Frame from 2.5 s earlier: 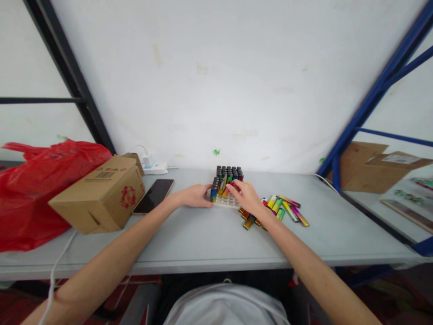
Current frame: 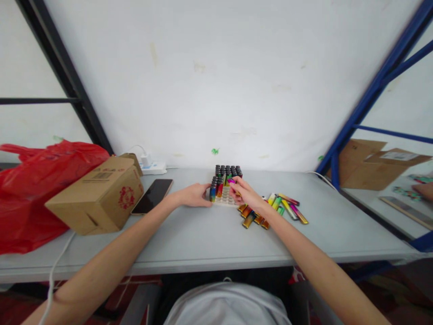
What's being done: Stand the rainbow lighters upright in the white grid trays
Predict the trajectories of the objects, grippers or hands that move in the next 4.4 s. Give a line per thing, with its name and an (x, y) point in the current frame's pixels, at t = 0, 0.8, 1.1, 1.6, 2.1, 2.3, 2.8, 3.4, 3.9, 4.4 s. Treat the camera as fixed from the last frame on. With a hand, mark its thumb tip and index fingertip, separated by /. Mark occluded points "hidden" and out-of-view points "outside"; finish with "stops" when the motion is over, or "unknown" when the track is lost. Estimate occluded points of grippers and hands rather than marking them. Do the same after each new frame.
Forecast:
magenta and gold lighter: (233, 183) (236, 183) (224, 188) (221, 190) stops
silver and gold lighter: (271, 200) (271, 200) (271, 200) (271, 200) (271, 200) (271, 200) (270, 192) (252, 182) (243, 185) (240, 183)
right hand: (229, 183)/(232, 186) (233, 174)/(233, 190) (222, 189)/(224, 191) (221, 190)/(223, 194) (235, 181)/(238, 187) (264, 179)/(265, 182) (265, 195)/(269, 191) (248, 177)/(247, 178) (241, 177)/(247, 190) (238, 176)/(245, 193)

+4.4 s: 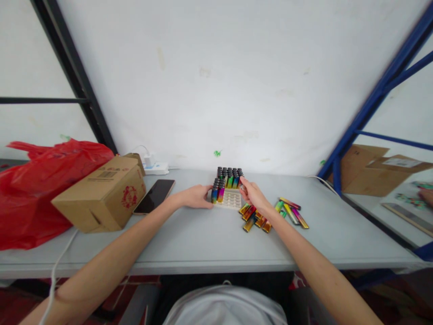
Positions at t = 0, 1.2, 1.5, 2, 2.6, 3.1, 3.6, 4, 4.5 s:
silver and gold lighter: (242, 185) (224, 197) (222, 196) stops
red and gold lighter: hidden hidden hidden hidden (252, 189) (261, 187) stops
red and gold lighter: (249, 213) (249, 213) (249, 213) (249, 213) (249, 213) (249, 213) (249, 212) (247, 203) (250, 201)
blue and gold lighter: (249, 224) (249, 224) (249, 224) (249, 224) (249, 224) (249, 224) (249, 223) (250, 208) (252, 208)
right hand: (240, 178)/(246, 195) (226, 191)/(226, 192) (221, 195)/(224, 198) (247, 182)/(247, 180) (250, 189)/(253, 194) (256, 185)/(254, 185) (254, 222)/(250, 202) (250, 212)/(249, 196) (286, 200)/(285, 192)

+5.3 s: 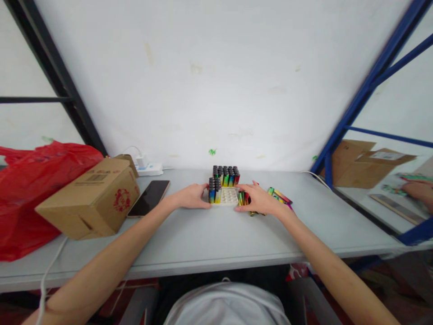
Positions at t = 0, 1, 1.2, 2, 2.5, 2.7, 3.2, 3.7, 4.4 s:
green and gold lighter: (241, 199) (237, 182) (237, 185) (231, 191) (224, 188) stops
right hand: (236, 210)/(233, 188) (231, 179)/(235, 187) (229, 182)/(239, 193) (226, 185)/(234, 192) (224, 187)/(227, 190) (224, 187)/(227, 189) (237, 178)/(235, 173) (251, 174)/(251, 164) (247, 184)/(247, 173)

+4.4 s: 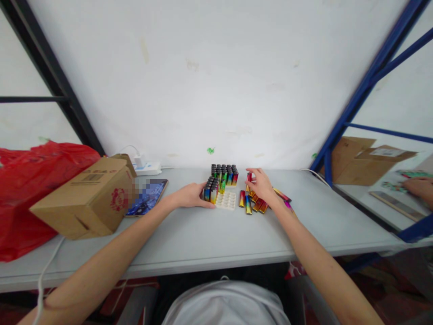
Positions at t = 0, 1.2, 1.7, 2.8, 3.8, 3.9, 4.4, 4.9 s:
red and gold lighter: (252, 178) (244, 182) (231, 190) (222, 187) stops
red and gold lighter: (242, 199) (242, 199) (242, 199) (242, 199) (241, 189) (242, 183) stops
right hand: (246, 183)/(246, 172) (237, 178)/(244, 189) (226, 185)/(233, 193) (251, 190)/(250, 188) (238, 191)/(238, 191) (237, 185)/(236, 186) (235, 175)/(241, 188) (236, 178)/(241, 189)

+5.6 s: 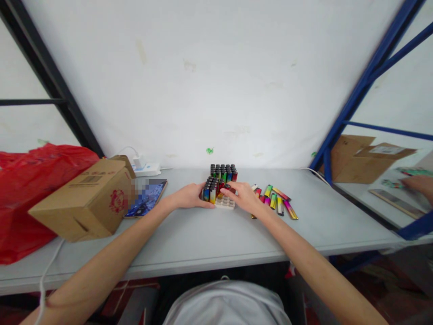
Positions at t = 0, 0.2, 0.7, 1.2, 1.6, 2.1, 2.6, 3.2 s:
green and gold lighter: (268, 190) (268, 190) (268, 190) (268, 190) (268, 190) (259, 173) (241, 184) (237, 180)
right hand: (221, 190)/(228, 196) (220, 193)/(224, 195) (217, 192)/(223, 191) (221, 187)/(230, 193) (263, 184)/(269, 183) (257, 175)/(256, 174) (231, 181)/(242, 192) (232, 180)/(234, 188)

